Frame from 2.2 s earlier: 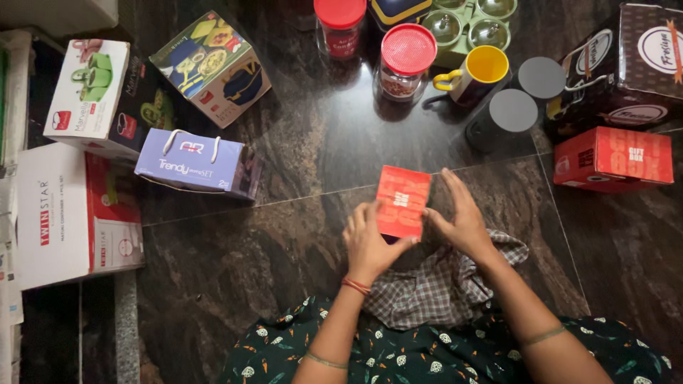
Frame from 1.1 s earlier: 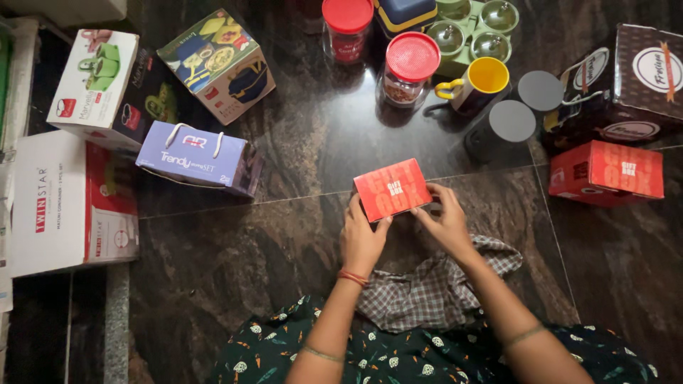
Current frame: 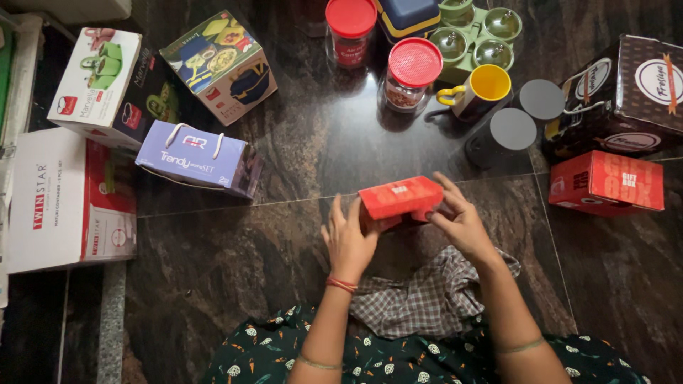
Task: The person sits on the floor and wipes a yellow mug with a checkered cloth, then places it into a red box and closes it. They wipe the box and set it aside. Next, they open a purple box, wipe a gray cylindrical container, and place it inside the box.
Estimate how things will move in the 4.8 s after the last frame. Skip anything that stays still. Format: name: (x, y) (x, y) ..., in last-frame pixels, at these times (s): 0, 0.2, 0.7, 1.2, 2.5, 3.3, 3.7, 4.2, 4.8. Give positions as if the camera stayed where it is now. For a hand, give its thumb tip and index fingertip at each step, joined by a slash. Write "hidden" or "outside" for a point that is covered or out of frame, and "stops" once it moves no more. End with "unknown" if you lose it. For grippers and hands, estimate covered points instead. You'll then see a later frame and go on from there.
red cardboard gift box: (399, 204) (394, 205) (393, 200) (395, 196) (386, 185) (383, 180) (382, 176) stops
left hand: (378, 224)/(356, 195) (395, 227)/(359, 186) (405, 230)/(359, 183) (407, 222)/(356, 182) (382, 210)/(360, 183) (357, 204)/(349, 195) (376, 199)/(359, 178) (449, 202)/(429, 169) (449, 220)/(437, 174)
right hand: (431, 215)/(425, 188) (419, 215)/(434, 175) (402, 218)/(415, 185) (438, 195)/(436, 184) (431, 202)/(452, 179) (423, 201)/(427, 185) (436, 183)/(445, 166) (488, 139)/(493, 122) (467, 116)/(479, 96)

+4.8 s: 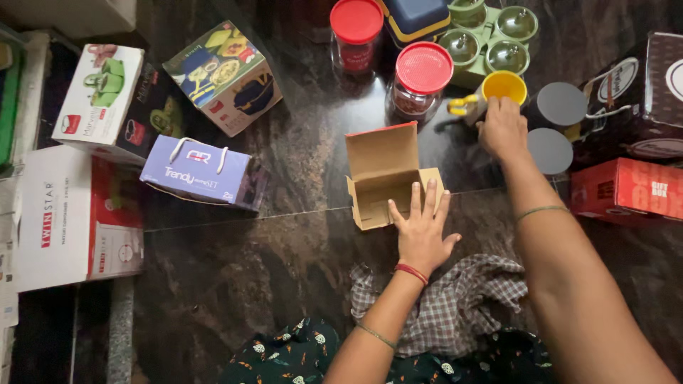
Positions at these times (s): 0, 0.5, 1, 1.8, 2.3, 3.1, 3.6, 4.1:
red cardboard gift box: (388, 192) (386, 194) (387, 209) (403, 207) stops
yellow photo mug: (496, 94) (480, 165) (484, 228) (441, 217) (409, 222) (459, 266) (434, 243) (442, 251)
checkered cloth: (448, 306) (448, 306) (448, 306) (448, 306) (445, 293) (468, 304) (452, 325) (445, 312)
left hand: (459, 239)/(446, 190) (450, 238)/(439, 190) (452, 232)/(426, 198) (398, 228)/(408, 226) (370, 239)/(380, 225) (440, 289)/(430, 248) (420, 265)/(419, 241) (418, 268)/(421, 241)
right hand: (479, 126)/(491, 105) (467, 184)/(472, 185) (465, 244)/(465, 239) (486, 248)/(499, 221) (497, 244)/(489, 229) (496, 248)/(475, 222) (428, 293)/(464, 223) (436, 273)/(462, 210)

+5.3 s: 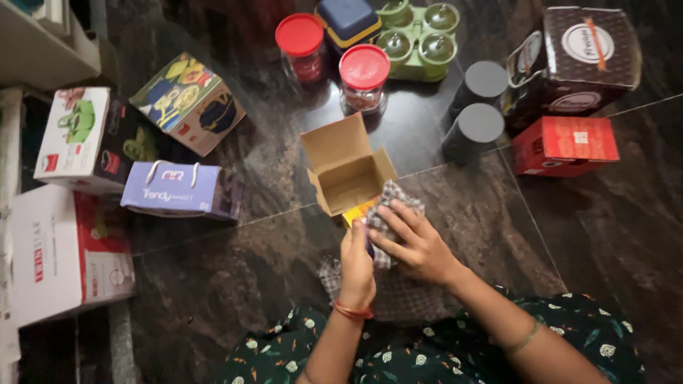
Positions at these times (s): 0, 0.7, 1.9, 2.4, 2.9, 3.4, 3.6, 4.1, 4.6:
yellow photo mug: (369, 223) (370, 219) (383, 231) (390, 238) (380, 230) (382, 236) (381, 235) (379, 234) (393, 232)
checkered cloth: (397, 261) (399, 267) (406, 272) (408, 279) (403, 266) (405, 257) (406, 256) (400, 253) (417, 272)
left hand: (355, 224)/(372, 212) (369, 233)/(372, 215) (398, 262)/(393, 261) (413, 270)/(408, 264) (397, 257)/(395, 256) (401, 265)/(398, 262) (402, 264)/(399, 259) (394, 265)/(391, 260) (395, 256)/(389, 260)
right hand: (395, 247)/(373, 230) (414, 223)/(407, 206) (393, 240)/(383, 218) (408, 215)/(399, 211) (406, 240)/(393, 225) (411, 252)/(397, 232) (413, 249)/(397, 230) (406, 255)/(390, 236) (445, 194)/(435, 196)

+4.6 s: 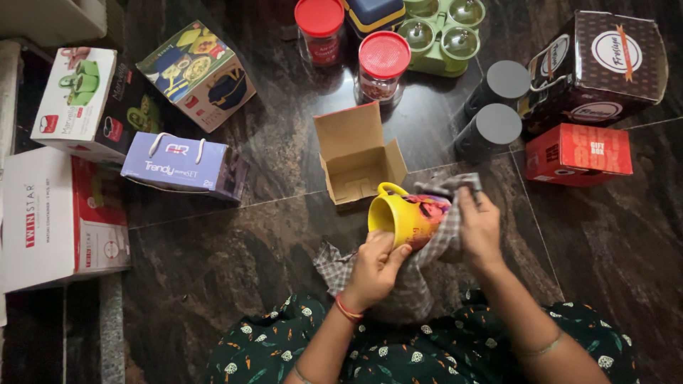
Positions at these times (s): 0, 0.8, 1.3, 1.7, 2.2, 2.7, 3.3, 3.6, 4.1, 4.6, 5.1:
yellow photo mug: (408, 222) (416, 211) (414, 218) (415, 218) (405, 220) (405, 225) (395, 215) (405, 220) (402, 228) (400, 233) (413, 209)
checkered cloth: (425, 265) (405, 279) (401, 279) (402, 280) (402, 281) (401, 282) (412, 251) (423, 266) (443, 220) (431, 254) (414, 270)
left hand: (407, 247)/(400, 251) (377, 225)/(387, 212) (379, 227)/(385, 229) (380, 231)/(386, 228) (400, 237)/(402, 227) (424, 258)/(420, 246) (400, 233)/(399, 229) (390, 231)/(394, 222) (381, 231)/(388, 220) (398, 249)/(390, 237) (412, 241)/(385, 199)
right hand: (463, 188)/(451, 189) (427, 242)/(451, 193) (423, 253)/(449, 205) (423, 254)/(448, 205) (453, 221)/(434, 205) (431, 213)/(420, 198) (413, 236)/(407, 218) (478, 190)/(466, 192) (483, 176)/(460, 171) (446, 198)/(434, 197) (473, 186)/(456, 184)

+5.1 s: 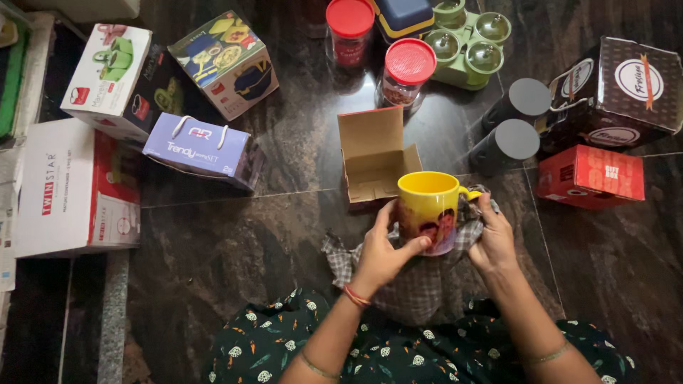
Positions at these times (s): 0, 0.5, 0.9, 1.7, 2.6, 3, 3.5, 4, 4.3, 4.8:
yellow photo mug: (428, 211) (431, 201) (407, 202) (395, 204) (411, 227) (413, 212) (409, 221) (399, 206) (414, 205) (406, 209)
checkered cloth: (422, 272) (423, 264) (419, 251) (401, 265) (428, 217) (411, 268) (401, 273) (408, 261) (462, 213) (406, 259)
left hand: (427, 241)/(402, 199) (418, 225)/(389, 187) (421, 230)/(399, 213) (400, 228)/(380, 225) (378, 255)/(371, 239) (377, 227)/(369, 196) (412, 247)/(412, 224) (406, 238)/(396, 228) (409, 233)/(394, 230) (395, 241)/(394, 242)
right hand: (489, 194)/(472, 191) (499, 195)/(489, 189) (447, 234)/(448, 218) (432, 244)/(423, 228) (466, 205)/(434, 205) (438, 242)/(434, 204) (418, 257)/(440, 221) (446, 233)/(439, 199) (500, 198)/(520, 181) (422, 247)/(416, 216)

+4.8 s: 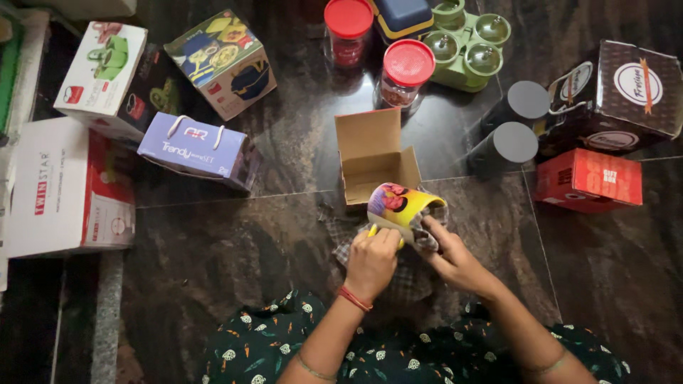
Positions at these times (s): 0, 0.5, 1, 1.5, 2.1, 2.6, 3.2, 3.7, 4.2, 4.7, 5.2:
yellow photo mug: (406, 211) (426, 224) (425, 223) (428, 222) (407, 206) (411, 217) (427, 229) (422, 230) (427, 225) (400, 207) (412, 212)
checkered cloth: (406, 261) (365, 246) (364, 246) (365, 247) (449, 240) (412, 259) (365, 243) (408, 271) (363, 243) (442, 248) (453, 233)
left hand: (394, 244)/(394, 245) (419, 254)/(411, 258) (413, 251)/(405, 256) (413, 253)/(407, 257) (401, 238)/(388, 234) (399, 255)/(396, 250) (413, 253)/(406, 260) (409, 255)/(405, 259) (417, 255)/(407, 260) (397, 231)/(381, 232) (401, 240)/(386, 240)
right hand: (422, 249)/(416, 218) (427, 251)/(414, 226) (425, 249)/(412, 231) (422, 248)/(414, 217) (500, 211)/(499, 193) (435, 253)/(421, 233) (426, 255)/(416, 241) (421, 255)/(410, 233) (419, 248)/(405, 227) (494, 233)/(472, 211) (500, 206)/(491, 190)

